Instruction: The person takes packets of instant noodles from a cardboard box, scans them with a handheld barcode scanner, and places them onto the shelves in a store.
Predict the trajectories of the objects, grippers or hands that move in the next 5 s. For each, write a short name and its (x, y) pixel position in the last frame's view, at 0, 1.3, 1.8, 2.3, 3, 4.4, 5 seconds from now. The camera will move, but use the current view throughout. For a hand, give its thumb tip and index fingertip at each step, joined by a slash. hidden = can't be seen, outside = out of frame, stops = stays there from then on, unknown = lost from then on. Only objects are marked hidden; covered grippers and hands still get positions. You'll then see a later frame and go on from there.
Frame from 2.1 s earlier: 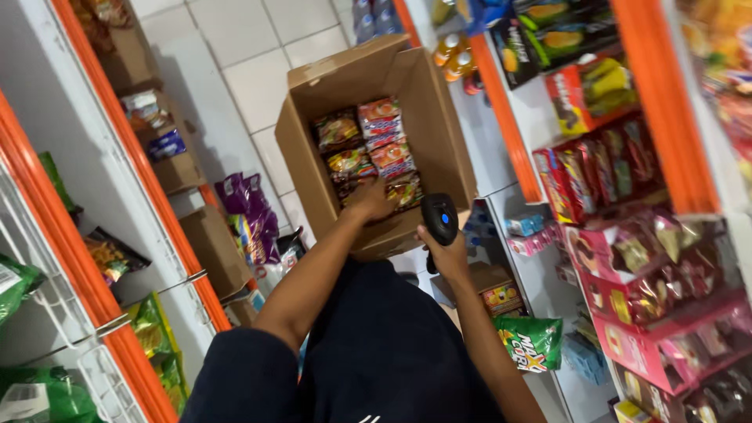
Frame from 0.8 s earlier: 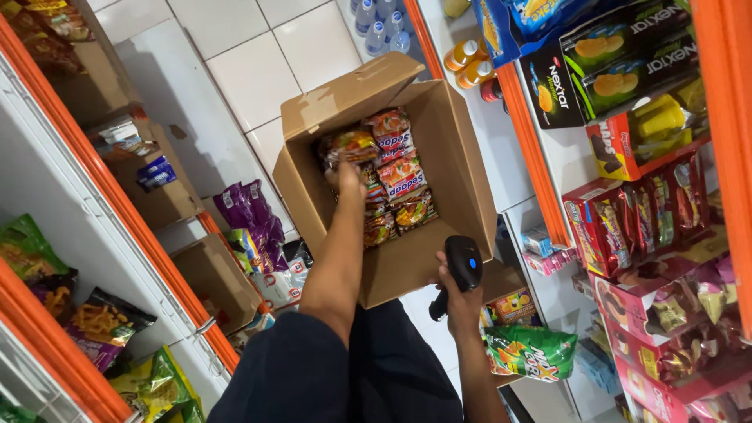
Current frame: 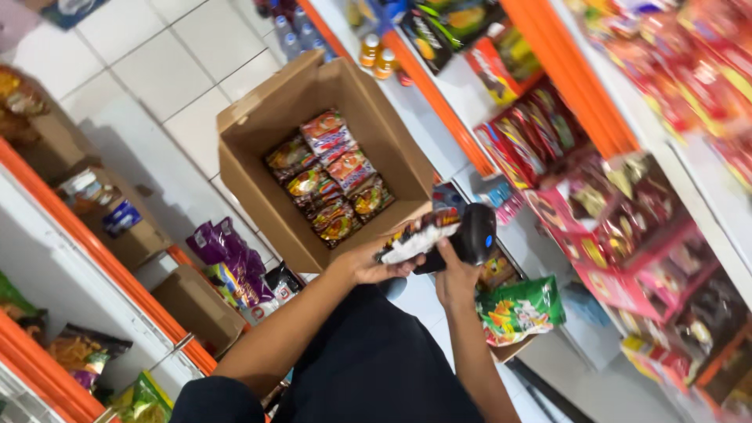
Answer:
black handheld barcode scanner: (474, 234) (641, 394) (626, 395) outside outside outside (570, 302)
dark brown instant noodle packet: (417, 239) (668, 338) (667, 341) outside outside outside hidden
left hand: (402, 230)/(418, 226) (609, 329)/(619, 310) (612, 333)/(618, 314) (695, 420)/outside outside outside (501, 282)/(501, 279)
right hand: (440, 240)/(460, 222) (617, 392)/(614, 384) (599, 399)/(597, 391) (691, 409)/(739, 397) outside outside (543, 304)/(549, 288)

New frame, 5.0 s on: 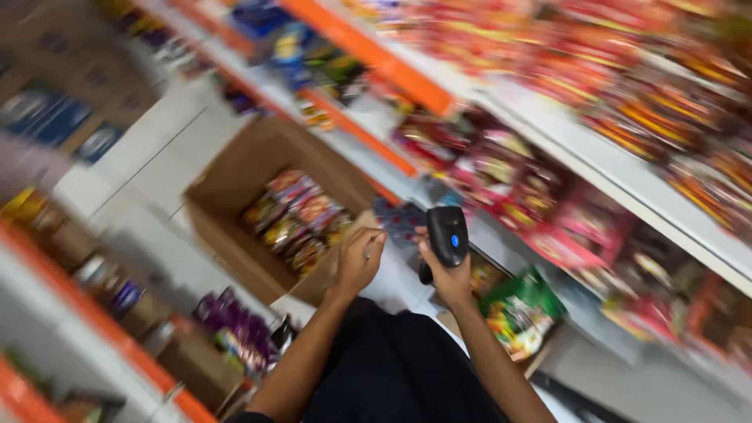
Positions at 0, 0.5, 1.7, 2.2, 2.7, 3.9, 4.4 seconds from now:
black handheld barcode scanner: (447, 236) (349, 228) (357, 223) (351, 226) (367, 207) (341, 233) (344, 236)
dark brown instant noodle packet: hidden (344, 229) (344, 229) (346, 224) (296, 201) (291, 190) (298, 190)
left hand: (381, 236)/(384, 235) (309, 239)/(301, 234) (352, 248)/(341, 237) (339, 248)/(341, 247) (297, 234)/(299, 215) (288, 205)/(286, 189) (295, 209)/(289, 189)
right hand: (422, 245)/(425, 229) (334, 239)/(338, 228) (341, 233)/(351, 231) (334, 236)/(344, 234) (347, 214)/(356, 213) (322, 249)/(331, 248) (321, 250)/(331, 237)

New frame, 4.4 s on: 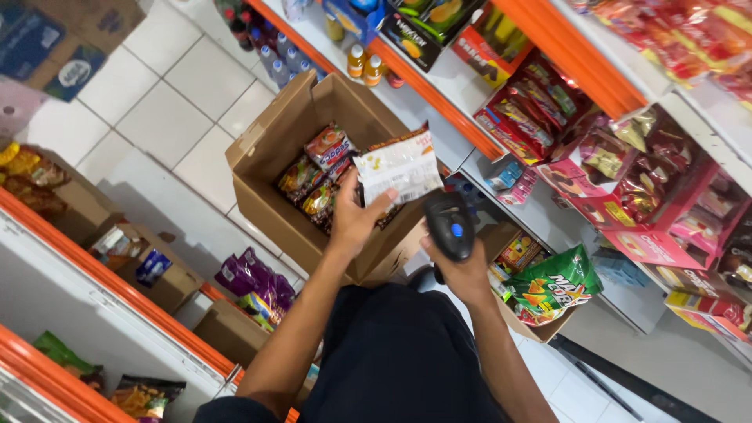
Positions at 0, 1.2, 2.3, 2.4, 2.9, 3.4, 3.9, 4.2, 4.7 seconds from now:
black handheld barcode scanner: (449, 227) outside outside outside outside (667, 218) (439, 205) stops
dark brown instant noodle packet: (398, 168) outside outside outside outside outside stops
dark brown instant noodle packet: (318, 200) (318, 200) (318, 200) (318, 200) (318, 200) (318, 200) (318, 200) (318, 200) (336, 191)
left hand: (395, 192)/(381, 164) outside outside outside outside (617, 206)/(631, 201) (369, 200)/(363, 196) (349, 195)/(346, 197) (333, 198)/(338, 199)
right hand: (423, 241)/(428, 225) outside outside outside outside (621, 220)/(637, 203) (424, 220)/(425, 214) (422, 223)/(425, 219) (416, 218)/(425, 222)

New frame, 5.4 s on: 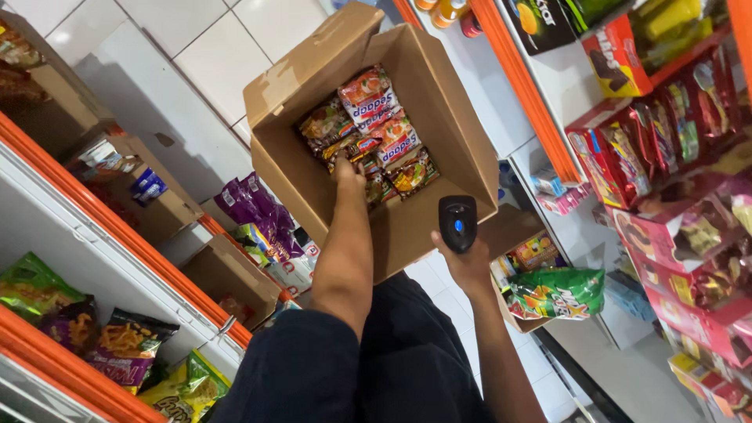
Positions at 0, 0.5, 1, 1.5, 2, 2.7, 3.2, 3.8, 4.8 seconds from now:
black handheld barcode scanner: (457, 223) (501, 233) (623, 324) outside outside outside outside outside outside
dark brown instant noodle packet: (351, 149) (465, 226) (654, 377) outside outside outside outside outside outside
left hand: (341, 144)/(346, 148) (415, 222)/(425, 204) (531, 295)/(533, 246) (639, 385)/(645, 351) (701, 407)/(712, 373) outside outside outside outside
right hand: (434, 236)/(443, 240) (483, 236)/(478, 223) (583, 312)/(604, 309) (671, 398)/(686, 404) outside outside outside outside outside

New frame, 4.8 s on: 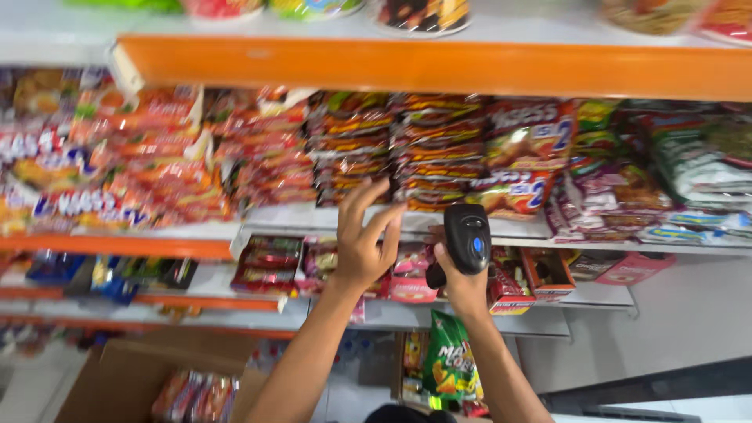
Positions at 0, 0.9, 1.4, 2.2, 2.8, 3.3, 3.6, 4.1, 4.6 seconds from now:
black handheld barcode scanner: (466, 239) (268, 390) (264, 382) (264, 373) (269, 371) (262, 363) (261, 349) (277, 342) (259, 403)
dark brown instant noodle packet: (230, 402) (230, 402) (230, 402) (235, 380) (222, 381) (54, 403) (27, 418) (81, 397) (68, 381)
left hand: (396, 216)/(400, 201) outside (292, 405)/(281, 403) (293, 402)/(283, 406) (283, 390)/(281, 393) (208, 415)/(201, 417) outside (226, 395)/(219, 378) (200, 390)/(186, 376)
right hand: (439, 252)/(443, 234) (262, 411)/(263, 404) (255, 401)/(258, 397) (254, 394)/(258, 391) (260, 392)/(266, 389) (250, 380)/(261, 371) (243, 369)/(256, 354) (264, 356)/(270, 344) outside/(259, 422)

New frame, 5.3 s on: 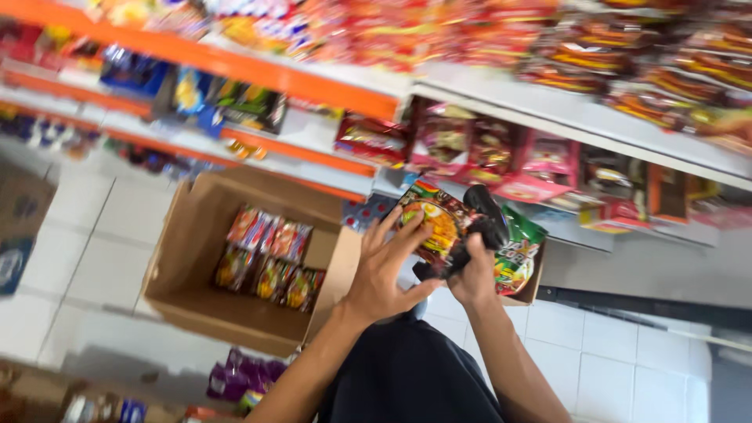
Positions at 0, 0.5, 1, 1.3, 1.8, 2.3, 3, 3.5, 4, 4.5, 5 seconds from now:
black handheld barcode scanner: (485, 219) (634, 193) outside outside outside outside outside (607, 128) (371, 241) (352, 249) (356, 244)
dark brown instant noodle packet: (432, 223) (577, 193) (703, 40) outside outside outside outside hidden hidden hidden hidden
left hand: (436, 278)/(422, 226) (539, 204)/(576, 183) (642, 91)/(706, 54) (683, 37)/outside (744, 31)/outside outside outside (503, 173)/(511, 162) (321, 269)/(326, 269) (283, 275)/(286, 273) (275, 275)/(281, 280)
right hand: (475, 232)/(470, 210) (614, 204)/(604, 180) (694, 175)/(713, 138) (712, 144)/(730, 117) (743, 130)/outside outside outside (559, 135)/(618, 83) (365, 256)/(358, 244) (345, 267)/(346, 259) (348, 260)/(357, 258)

